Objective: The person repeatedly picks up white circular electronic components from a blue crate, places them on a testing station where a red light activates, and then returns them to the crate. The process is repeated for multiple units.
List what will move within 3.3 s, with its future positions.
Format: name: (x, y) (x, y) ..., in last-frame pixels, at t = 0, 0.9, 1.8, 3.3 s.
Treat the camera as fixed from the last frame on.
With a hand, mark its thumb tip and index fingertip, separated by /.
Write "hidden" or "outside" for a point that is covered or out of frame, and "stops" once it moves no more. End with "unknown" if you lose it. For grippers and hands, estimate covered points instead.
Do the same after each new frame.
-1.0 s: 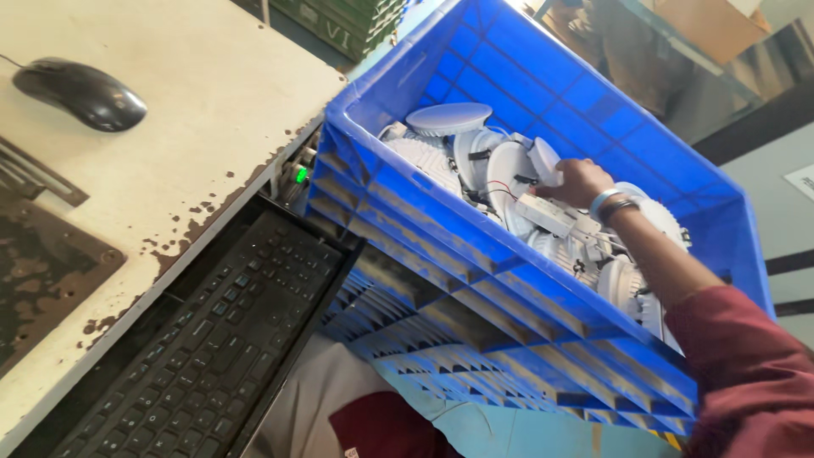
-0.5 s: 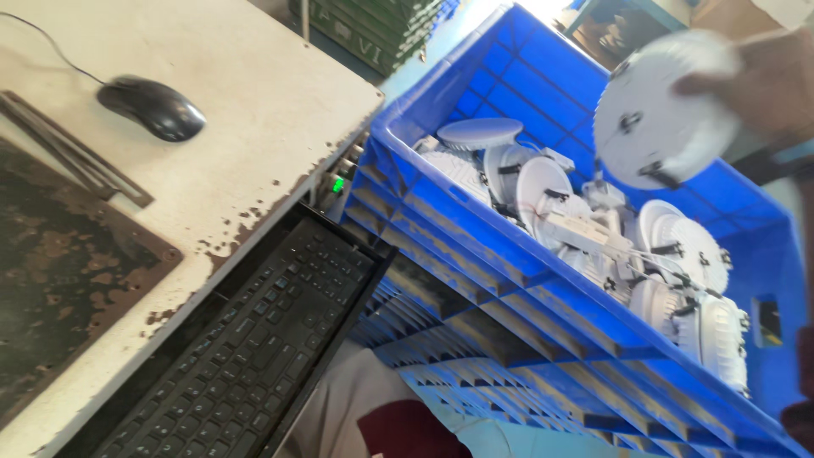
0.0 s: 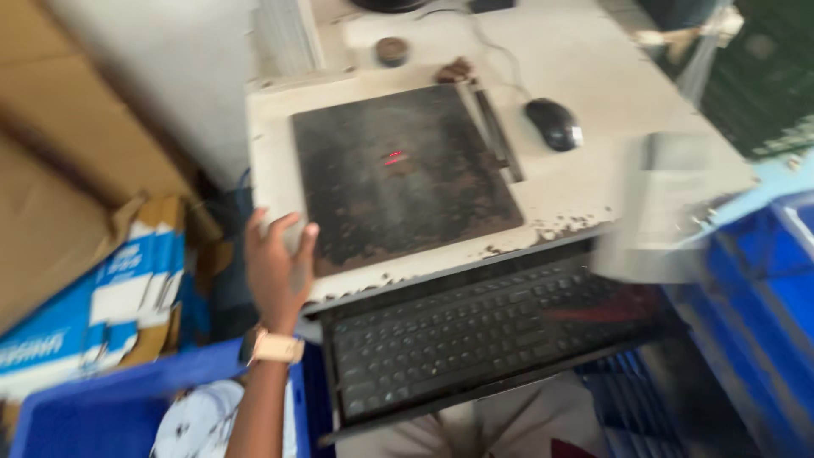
white round LED light with wired driver box: outside (418, 165) (394, 136) (396, 137)
left hand: (312, 236)/(294, 226) (410, 212)/(360, 156) (385, 173)/(341, 134) (387, 172)/(335, 131)
right hand: outside (444, 193)/(469, 132) (415, 167)/(440, 110) (446, 157)/(474, 113)

